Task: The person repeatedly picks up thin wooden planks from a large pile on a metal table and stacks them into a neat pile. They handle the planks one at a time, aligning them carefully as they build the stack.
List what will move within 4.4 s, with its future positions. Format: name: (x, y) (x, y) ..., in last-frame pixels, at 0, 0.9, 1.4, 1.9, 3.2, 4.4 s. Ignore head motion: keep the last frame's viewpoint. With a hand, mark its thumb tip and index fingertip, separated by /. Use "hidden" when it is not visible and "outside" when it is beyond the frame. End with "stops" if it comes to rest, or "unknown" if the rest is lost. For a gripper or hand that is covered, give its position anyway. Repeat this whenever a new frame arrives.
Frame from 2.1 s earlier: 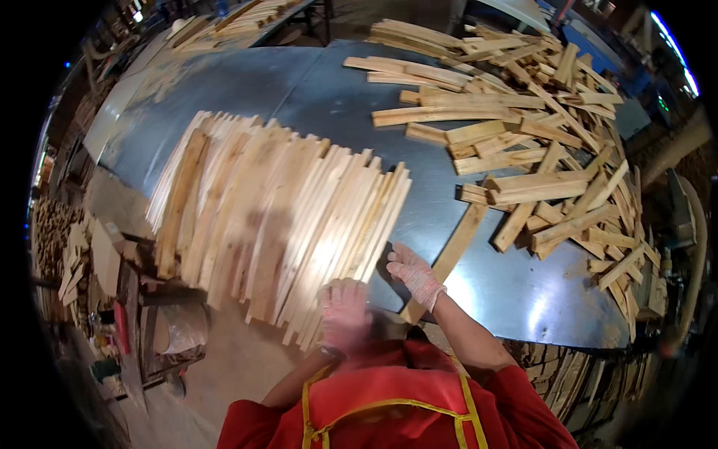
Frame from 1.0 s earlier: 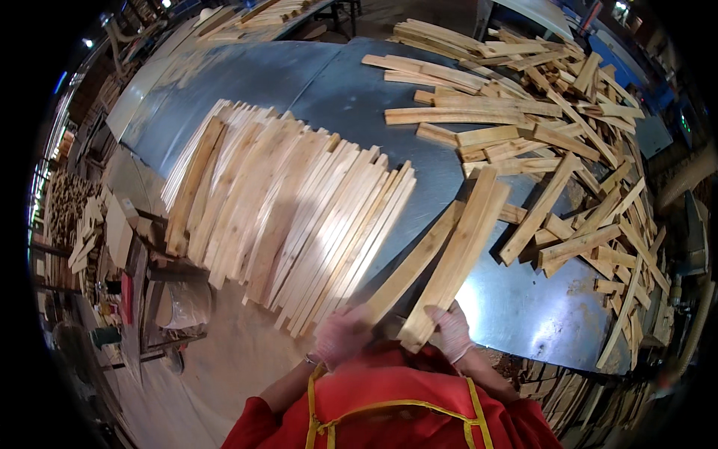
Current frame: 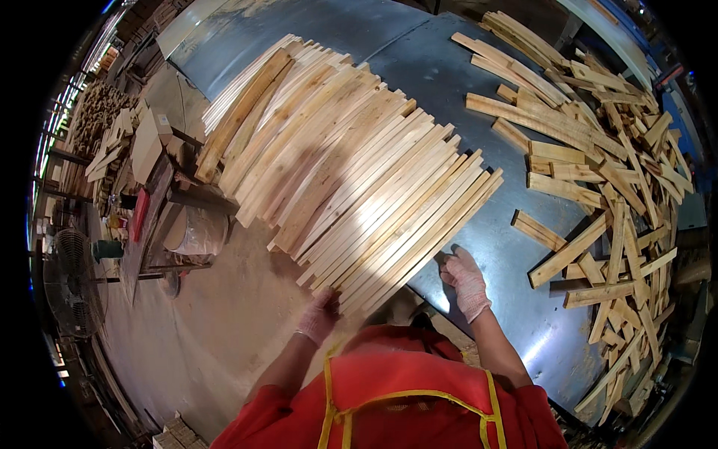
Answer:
neat stack of wooden planks: (337, 174) (337, 174) (337, 174) (337, 174) (343, 161) (313, 119)
wide tapered wooden plank: hidden hidden (535, 187) hidden (350, 25) (350, 25)
narrow wooden plank: hidden hidden hidden (514, 253) (486, 149) (486, 149)
left hand: (328, 291)/(335, 292) (358, 299)/(362, 285) (358, 315)/(363, 288) (404, 311)/(408, 282) (435, 287)/(431, 241) (307, 189)/(296, 184)
right hand: (448, 262)/(452, 248) (405, 273)/(421, 257) (493, 241)/(494, 234) (488, 286)/(490, 285) (405, 299)/(428, 276) (353, 182)/(375, 198)

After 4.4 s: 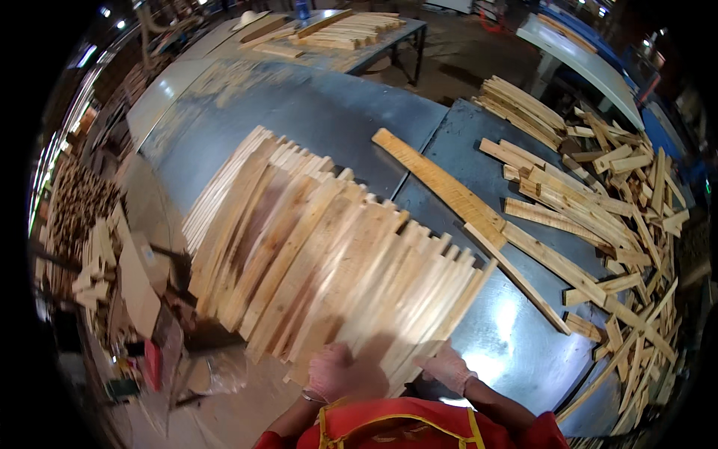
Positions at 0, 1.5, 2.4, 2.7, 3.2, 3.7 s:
neat stack of wooden planks: (331, 264) (268, 228) stops
narrow wooden plank: (517, 278) (477, 265) (466, 209) (373, 131) (365, 135) (429, 248)
left hand: (359, 364)/(346, 361) (367, 334)/(360, 303) (348, 293)/(340, 266) (347, 290)/(342, 267) (349, 288)/(342, 264) (340, 284)/(338, 264)
right hand: (415, 359)/(431, 358) (484, 298)/(492, 290) (478, 246)/(490, 237) (396, 162)/(408, 147) (394, 160)/(392, 133) (403, 300)/(414, 285)

